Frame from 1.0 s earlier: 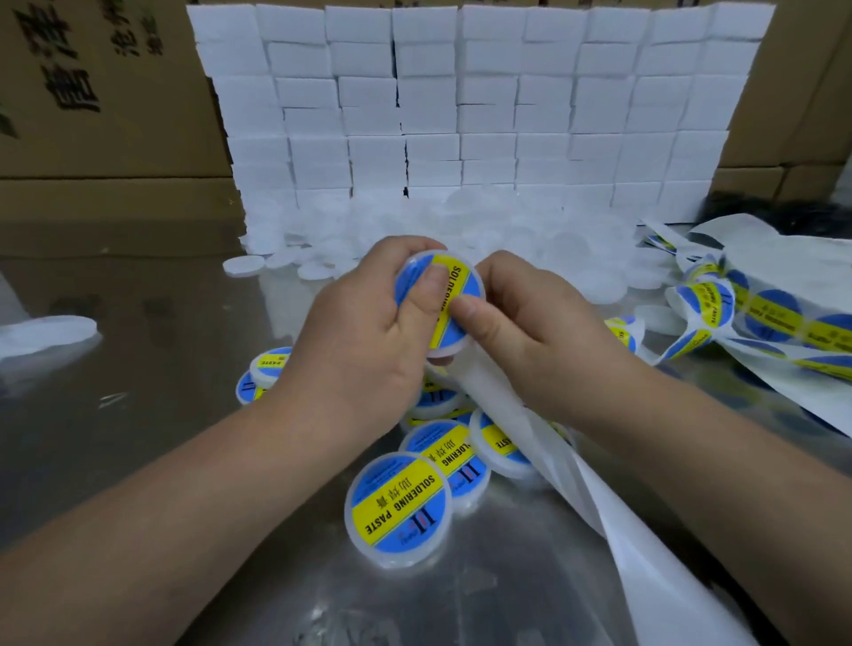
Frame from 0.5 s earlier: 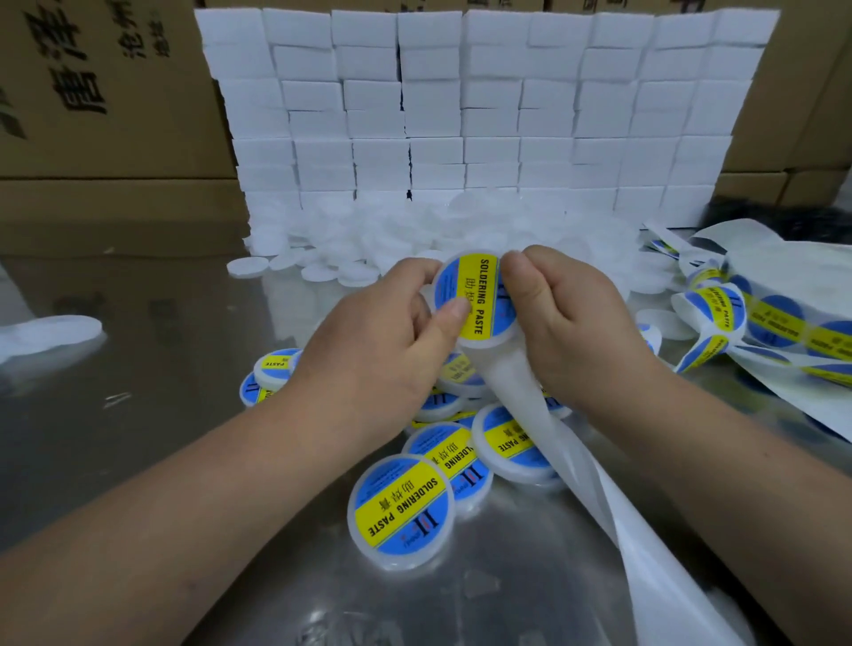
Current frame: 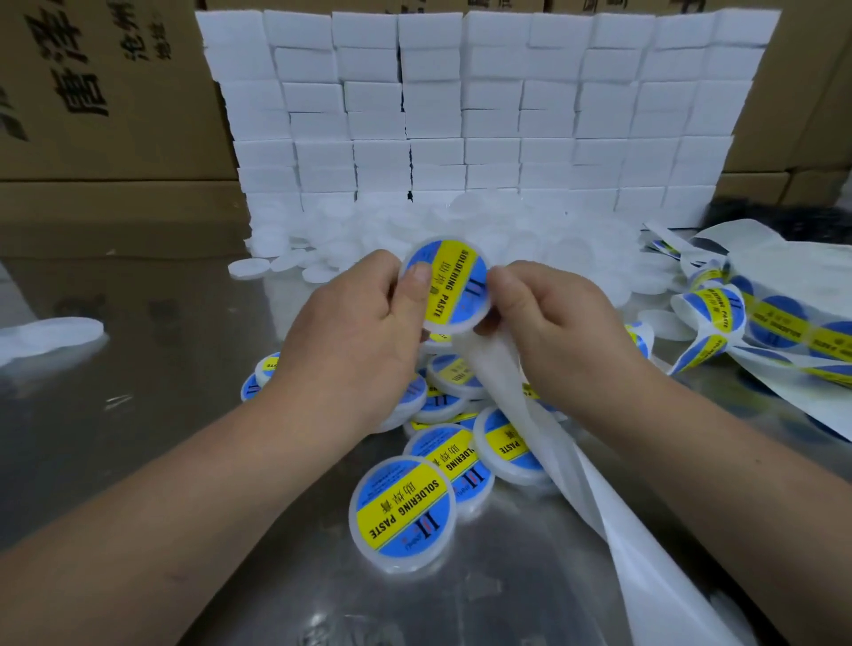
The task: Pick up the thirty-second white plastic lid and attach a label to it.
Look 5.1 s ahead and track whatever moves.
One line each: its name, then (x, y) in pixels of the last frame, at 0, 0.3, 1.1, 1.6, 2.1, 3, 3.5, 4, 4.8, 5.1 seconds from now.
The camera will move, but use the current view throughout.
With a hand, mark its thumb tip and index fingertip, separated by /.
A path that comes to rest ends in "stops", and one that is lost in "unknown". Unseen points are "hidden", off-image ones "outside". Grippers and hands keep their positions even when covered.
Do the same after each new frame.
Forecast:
white plastic lid with label: (446, 285) (412, 347) stops
white plastic lid: hidden hidden hidden hidden hidden (379, 240) (363, 250) (346, 261) (382, 286) (389, 290)
round blue and yellow label: hidden hidden hidden (482, 285) (540, 274) (496, 277) (469, 281) (407, 226) (481, 275) (511, 232)
label backing strip: (513, 393) (504, 367) (469, 377) (476, 391) (520, 363) (506, 370) (497, 380) (527, 347) (544, 386) (544, 386)
left hand: (421, 252)/(403, 311) (387, 289)/(365, 272) (427, 266)/(443, 241) (465, 328)/(498, 226) (437, 264)/(456, 245) (393, 188)/(396, 214) (476, 289)/(480, 254) (388, 219)/(391, 268) (458, 277)/(395, 300) (468, 298)/(393, 288)
right hand: (483, 270)/(479, 320) (511, 305)/(477, 249) (482, 330)/(471, 294) (478, 268)/(479, 276) (541, 281)/(529, 255) (506, 313)/(472, 281) (467, 293)/(484, 321) (545, 280)/(515, 258) (509, 249)/(479, 304) (536, 228)/(528, 261)

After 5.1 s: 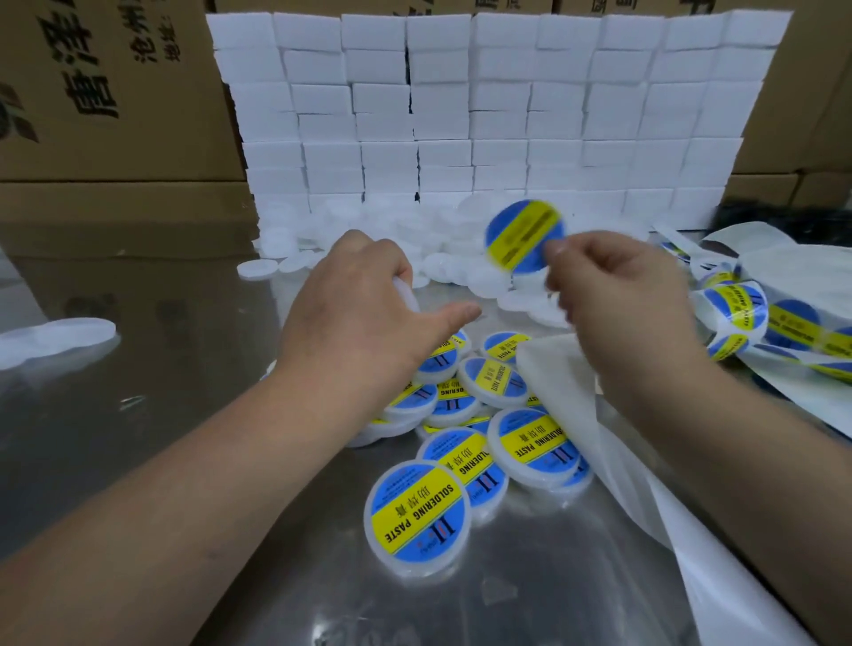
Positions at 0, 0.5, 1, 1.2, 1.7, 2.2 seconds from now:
white plastic lid: (403, 293) (426, 262) (452, 284) stops
round blue and yellow label: (524, 236) (472, 286) (466, 284) (465, 285) (462, 291) (452, 286)
left hand: (482, 302)/(407, 292) (416, 259)/(435, 217) (446, 254)/(463, 221) (455, 257)/(467, 221) (459, 269)/(472, 224) (450, 255)/(470, 214)
right hand: (549, 232)/(542, 265) (482, 282)/(492, 317) (480, 276)/(484, 304) (482, 278)/(489, 311) (478, 280)/(495, 333) (515, 245)/(517, 306)

